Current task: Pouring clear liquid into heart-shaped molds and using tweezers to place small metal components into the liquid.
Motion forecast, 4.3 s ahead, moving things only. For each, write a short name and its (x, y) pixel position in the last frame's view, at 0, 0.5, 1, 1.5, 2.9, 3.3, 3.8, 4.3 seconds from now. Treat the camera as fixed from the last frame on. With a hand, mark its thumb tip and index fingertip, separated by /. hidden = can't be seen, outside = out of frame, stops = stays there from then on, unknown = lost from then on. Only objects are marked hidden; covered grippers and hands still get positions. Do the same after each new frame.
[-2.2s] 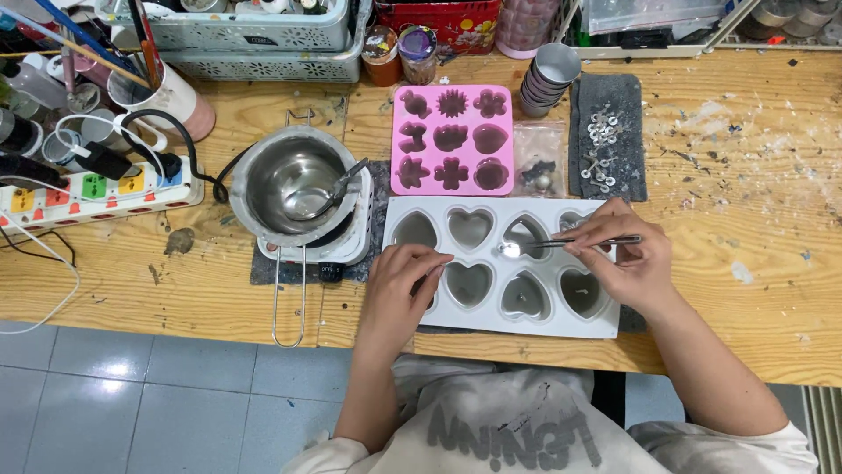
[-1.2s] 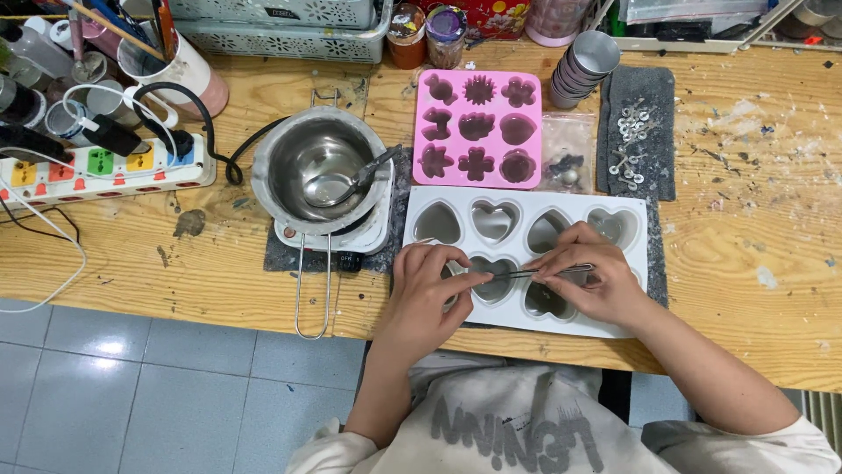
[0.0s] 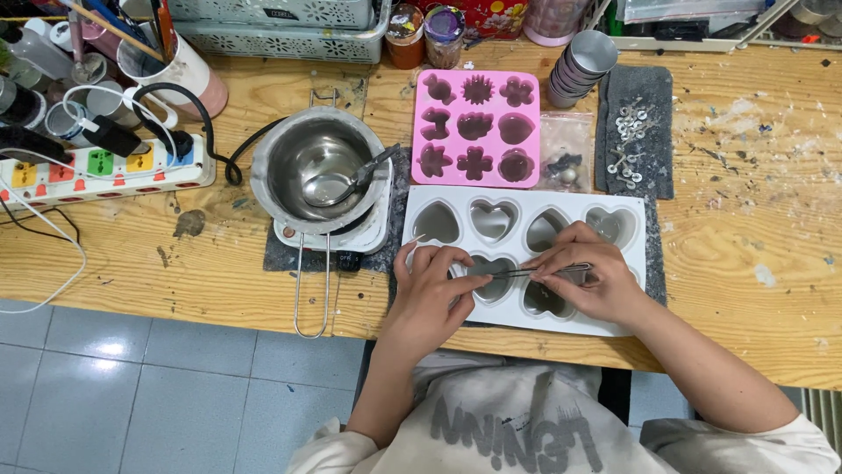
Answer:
metal tweezers: (541, 270) (542, 270) (544, 269) (635, 211) (708, 133) (702, 133) (695, 137) (696, 138)
left hand: (470, 296)/(485, 284) (468, 296)/(484, 282) (469, 297)/(483, 281) (467, 296)/(485, 281) (477, 269)/(500, 248) (497, 259)/(518, 236) (537, 260)/(558, 241) (547, 239)/(555, 215)
right hand: (538, 286)/(535, 274) (539, 285)/(536, 273) (543, 282)/(543, 271) (636, 211)/(655, 212) (702, 132)/(724, 130) (698, 130)/(716, 129) (687, 136)/(702, 134) (687, 138)/(704, 137)

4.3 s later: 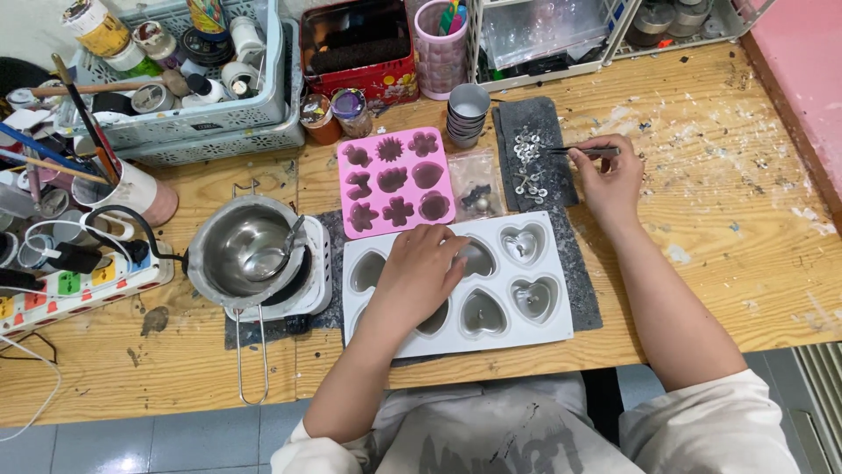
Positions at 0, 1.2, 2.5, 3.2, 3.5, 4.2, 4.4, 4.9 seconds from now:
metal tweezers: (579, 150) (551, 237) (551, 245) (532, 240) (526, 242) (520, 239) stops
left hand: (462, 265)/(465, 242) (473, 266)/(478, 250) (472, 269)/(477, 249) (437, 272)/(451, 255) (447, 278)/(464, 254) (452, 280)/(465, 263) stops
right hand: (572, 152)/(585, 148) (548, 240)/(571, 231) (549, 244)/(572, 243) (537, 247)/(542, 240) (530, 249)/(532, 241) (520, 248)/(520, 243) stops

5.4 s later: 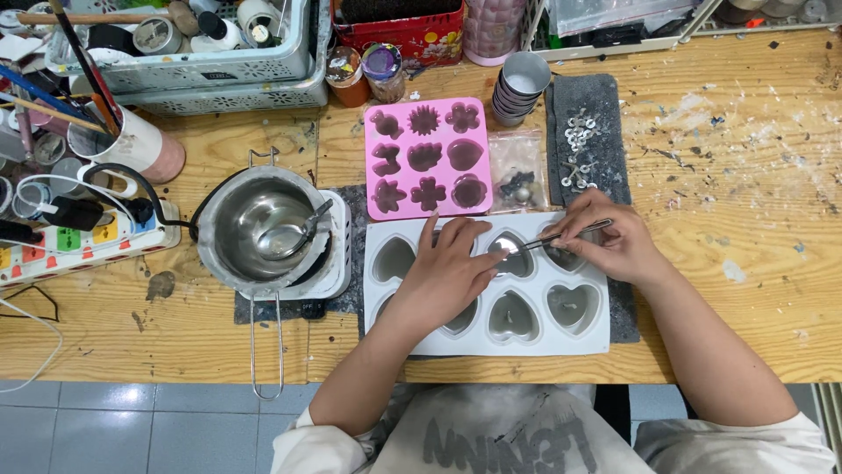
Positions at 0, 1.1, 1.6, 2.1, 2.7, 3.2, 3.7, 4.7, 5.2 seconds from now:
metal tweezers: (563, 236) (614, 205) (670, 154) (677, 150) (661, 148) (651, 142) (652, 140) (603, 240) (616, 251)
left hand: (492, 276)/(503, 256) (496, 279)/(504, 255) (497, 279)/(507, 249) (501, 280)/(510, 249) (495, 271)/(498, 230) (492, 271)/(490, 229) (495, 272)/(492, 230) (519, 268)/(522, 251) (519, 276)/(524, 260)
right hand: (561, 244)/(563, 238) (609, 207)/(627, 198) (671, 155)/(695, 151) (679, 151)/(704, 142) (654, 150)/(673, 143) (647, 141)/(666, 137) (650, 139)/(668, 134) (613, 241)/(630, 238) (625, 259)/(646, 251)

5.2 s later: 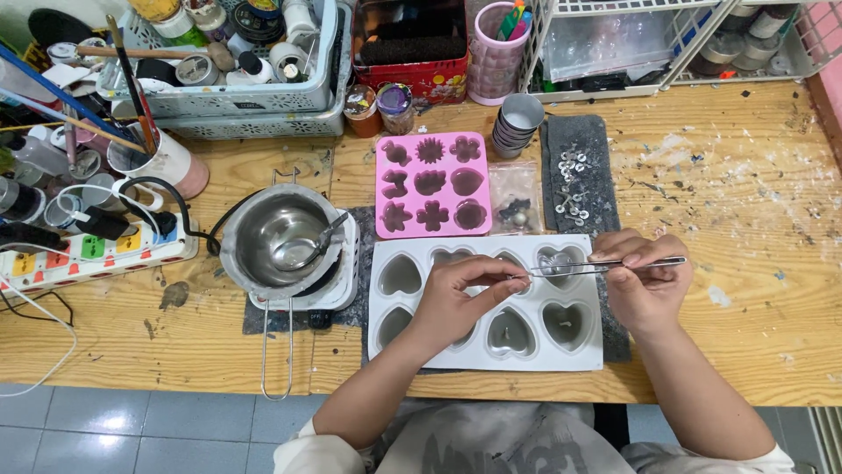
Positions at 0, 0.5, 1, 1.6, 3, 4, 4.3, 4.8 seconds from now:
metal tweezers: (605, 266) (605, 267) (607, 274) (600, 276) (590, 282) (574, 282) (532, 282) (487, 268)
small round metal wick tab: (518, 275) (519, 276) (516, 276) (508, 273) (513, 271) (499, 264) (471, 274) (447, 274)
left hand: (516, 287)/(521, 272) (516, 288)/(521, 273) (516, 286)/(521, 257) (517, 283)/(520, 264) (509, 277)/(511, 269) (501, 290)/(500, 246) (425, 286)/(430, 260) (430, 300)/(429, 271)
right hand: (613, 273)/(632, 266) (608, 274)/(630, 269) (609, 276)/(635, 275) (600, 275)/(628, 277) (585, 287)/(600, 286) (574, 288)/(584, 287) (528, 287)/(538, 283) (489, 277)/(484, 264)

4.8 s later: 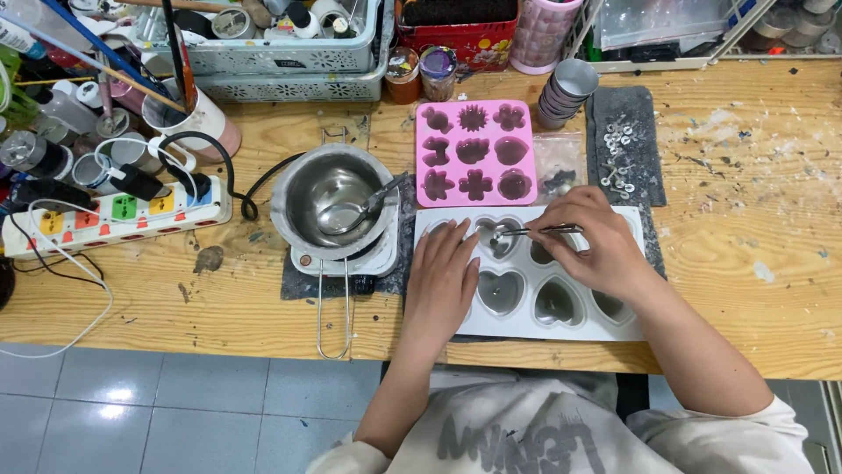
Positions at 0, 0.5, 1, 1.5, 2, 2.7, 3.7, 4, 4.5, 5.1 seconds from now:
metal tweezers: (541, 230) (534, 225) (534, 223) (535, 223) (533, 224) (533, 225) (739, 150) (713, 147) (676, 143) (687, 146)
left hand: (475, 263)/(475, 233) (485, 258)/(490, 227) (487, 260)/(495, 230) (488, 259)/(493, 232) (495, 260)/(494, 233) stops
right hand: (541, 240)/(539, 226) (531, 234)/(531, 222) (530, 235)/(530, 220) (526, 234)/(529, 223) (527, 234)/(528, 222) (527, 234)/(530, 221) (712, 151)/(746, 141) (710, 145)/(734, 143) (661, 148)/(677, 139) (676, 148)/(696, 139)

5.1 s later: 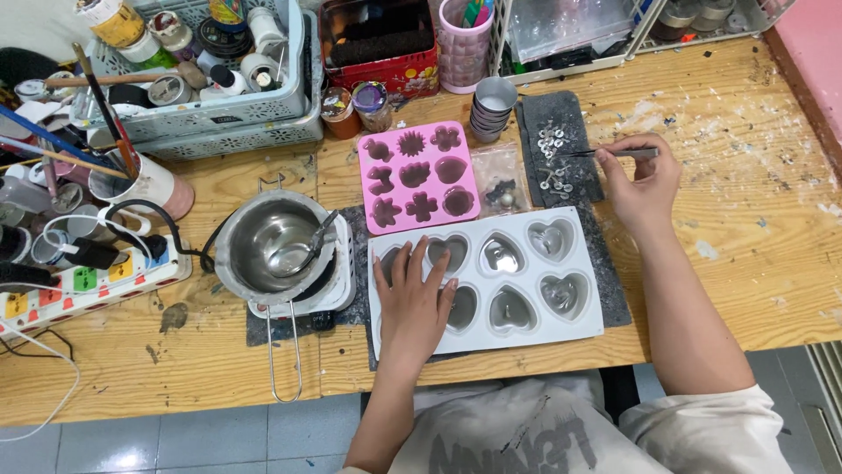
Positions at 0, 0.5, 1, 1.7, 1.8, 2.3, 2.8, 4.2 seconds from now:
metal tweezers: (610, 153) (608, 166) (581, 231) (596, 239) (597, 241) (597, 247) (555, 269) (431, 320)
small round metal wick tab: hidden (548, 171) (502, 246) (512, 258) (512, 259) (504, 259) (475, 271) (402, 324)
left hand: (454, 283)/(444, 254) (456, 288)/(443, 252) (509, 268)/(499, 234) (505, 271)/(509, 256) (506, 271)/(509, 256) (508, 278)/(498, 248) (397, 343)/(390, 321) (405, 360)/(393, 323)
right hand: (602, 155)/(616, 145) (601, 169)/(621, 160) (579, 230)/(602, 230) (590, 240)/(615, 237) (594, 240)/(619, 238) (595, 246)/(625, 240) (558, 265)/(577, 268) (427, 330)/(424, 327)

